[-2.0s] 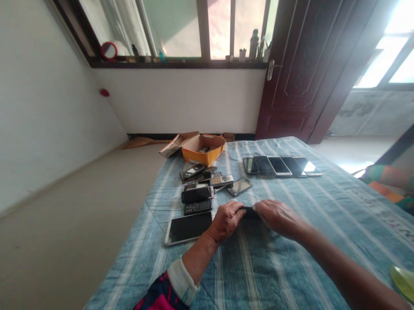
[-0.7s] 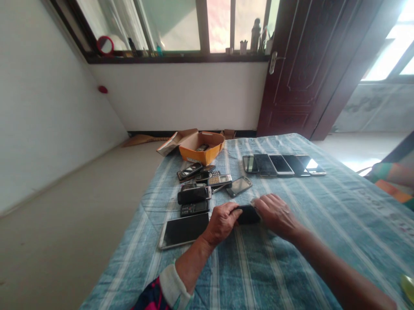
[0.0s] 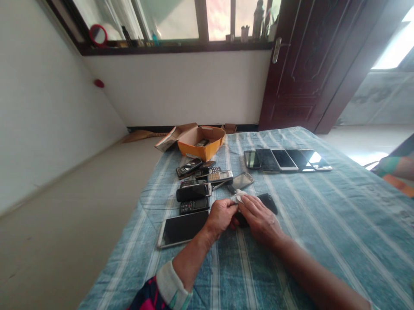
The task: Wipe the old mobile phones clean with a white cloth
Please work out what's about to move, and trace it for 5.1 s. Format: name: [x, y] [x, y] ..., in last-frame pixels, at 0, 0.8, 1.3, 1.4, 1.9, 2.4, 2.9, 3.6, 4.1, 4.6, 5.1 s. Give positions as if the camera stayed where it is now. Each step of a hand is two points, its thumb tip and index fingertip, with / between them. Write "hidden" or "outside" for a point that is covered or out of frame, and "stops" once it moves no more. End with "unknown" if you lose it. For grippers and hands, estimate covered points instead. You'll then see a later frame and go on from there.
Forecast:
white cloth: [237, 198] [251, 201] [238, 199] [239, 202] [235, 203] [235, 207] [235, 211] [236, 208] [248, 201] [245, 204] [263, 202]
left hand: [240, 207]/[242, 211] [241, 203]/[240, 210] [239, 193]/[241, 208] [239, 193]/[241, 208] [239, 192]/[240, 210] [239, 191]/[239, 210] [239, 192]/[238, 211] [240, 194]/[238, 211] [244, 199]/[239, 211] [243, 208]/[239, 212] [244, 207]/[239, 212]
right hand: [245, 213]/[237, 204] [255, 219]/[246, 212] [241, 217]/[234, 208] [243, 222]/[235, 213] [238, 221]/[231, 210] [239, 226]/[231, 216] [238, 234]/[230, 226] [239, 226]/[232, 220] [251, 213]/[245, 204] [250, 217]/[243, 209] [263, 214]/[256, 204]

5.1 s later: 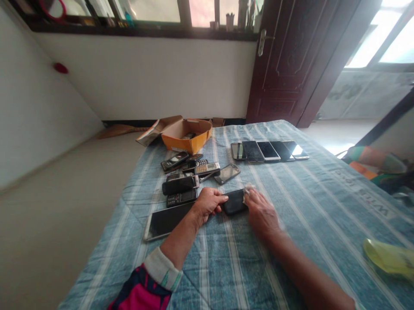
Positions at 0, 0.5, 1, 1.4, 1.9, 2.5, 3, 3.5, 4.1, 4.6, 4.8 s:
white cloth: [248, 191] [248, 196] [256, 198] [248, 200] [228, 202] [223, 196] [223, 196] [222, 200] [224, 200] stops
left hand: [230, 197]/[225, 202] [230, 197]/[225, 202] [230, 197]/[225, 201] [228, 198]/[226, 201] [228, 195]/[228, 201] [226, 183]/[224, 202] [226, 182]/[225, 202] [228, 183]/[225, 203] stops
right hand: [248, 202]/[241, 193] [250, 210]/[243, 199] [259, 212]/[251, 200] [253, 218]/[243, 205] [230, 221]/[223, 211] [228, 212]/[221, 202] [226, 212]/[220, 202] [225, 216]/[218, 207] [226, 219]/[219, 210] [228, 225]/[219, 217] [226, 220]/[217, 213]

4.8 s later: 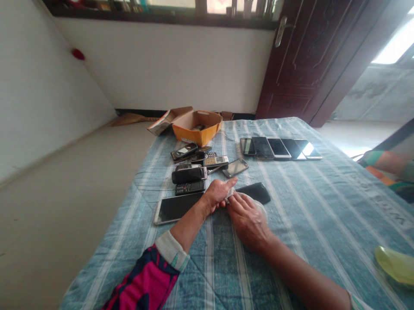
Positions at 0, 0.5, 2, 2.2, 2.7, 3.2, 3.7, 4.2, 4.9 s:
black smartphone: [250, 194] [250, 195] [249, 193] [248, 195] [249, 193] [243, 196] [244, 196] [242, 199] [245, 198]
white cloth: [230, 195] [233, 204] [244, 196] [249, 193] [246, 192] [250, 183] [254, 182] [249, 183] [256, 182]
left hand: [238, 178]/[233, 196] [239, 183]/[232, 196] [237, 189]/[233, 196] [237, 190]/[233, 197] [238, 189]/[233, 197] [239, 198]/[235, 196] stops
right hand: [232, 212]/[223, 204] [237, 225]/[230, 216] [248, 215]/[239, 202] [254, 210]/[244, 197] [251, 210]/[240, 199] [256, 194]/[244, 183] [260, 187]/[250, 179] [253, 193]/[245, 184] [260, 187]/[252, 180]

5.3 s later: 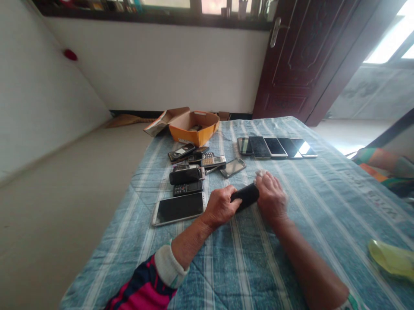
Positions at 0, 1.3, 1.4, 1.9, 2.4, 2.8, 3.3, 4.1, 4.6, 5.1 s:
black smartphone: [245, 197] [242, 202] [241, 202] [269, 194] [249, 198] [248, 197] [249, 195] [248, 197] [245, 198] [241, 198]
white cloth: [259, 177] [250, 197] [248, 197] [276, 212] [268, 187] [269, 189] [285, 196] [272, 185] [268, 183] [281, 210]
left hand: [238, 200]/[237, 202] [240, 206]/[240, 204] [240, 207]/[239, 209] [236, 204]/[235, 210] [238, 205]/[234, 211] [238, 205]/[235, 210] [238, 203]/[233, 210] [238, 204]/[234, 209] [238, 203]/[235, 208] [241, 203]/[237, 208]
right hand: [258, 186]/[253, 179] [251, 200]/[247, 197] [250, 200]/[244, 197] [241, 202]/[236, 192] [270, 190]/[265, 181] [275, 191]/[266, 182] [288, 189]/[287, 181] [280, 186]/[271, 180] [260, 191]/[250, 192] [254, 196]/[243, 196]

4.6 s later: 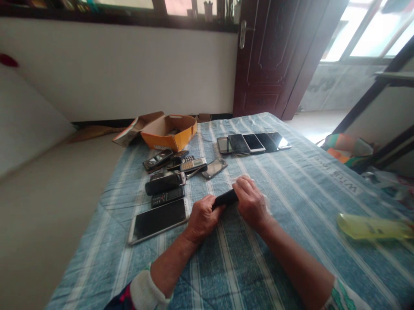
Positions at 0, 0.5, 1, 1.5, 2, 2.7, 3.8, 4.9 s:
black smartphone: [228, 198] [224, 199] [231, 196] [236, 193] [244, 188] [227, 198] [223, 197] [230, 192]
white cloth: [246, 180] [260, 204] [240, 187] [259, 187] [252, 207] [261, 200] [257, 198] [249, 194]
right hand: [240, 189]/[231, 192] [233, 195]/[223, 197] [242, 189]/[234, 186] [262, 180]/[254, 174] [219, 202]/[215, 203] [236, 191]/[228, 191] [229, 194]/[223, 190] [252, 181]/[242, 175]

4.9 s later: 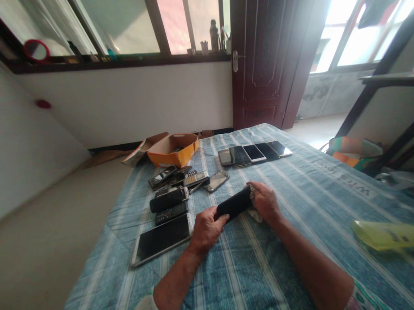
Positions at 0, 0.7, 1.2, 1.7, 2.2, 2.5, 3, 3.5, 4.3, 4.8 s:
black smartphone: [234, 204] [229, 205] [215, 214] [213, 202] [214, 201] [213, 205] hidden hidden [214, 200] [214, 201]
white cloth: [254, 205] [270, 197] [250, 194] [245, 188] [213, 183] [210, 186] [210, 187] [243, 200] [219, 179] [217, 180]
left hand: [227, 215]/[224, 222] [231, 214]/[229, 219] [217, 214]/[218, 216] [217, 205]/[215, 213] [216, 205]/[216, 213] [216, 205]/[216, 213] [214, 205]/[215, 213] [214, 206]/[215, 214] [217, 205]/[216, 213] [217, 205]/[216, 214]
right hand: [256, 191]/[246, 185] [239, 189]/[230, 188] [213, 199]/[211, 201] [217, 195]/[212, 195] [217, 195]/[210, 195] [215, 196]/[208, 199] [210, 202]/[203, 204] [208, 205]/[203, 207] [218, 191]/[210, 194] [217, 192]/[210, 195]

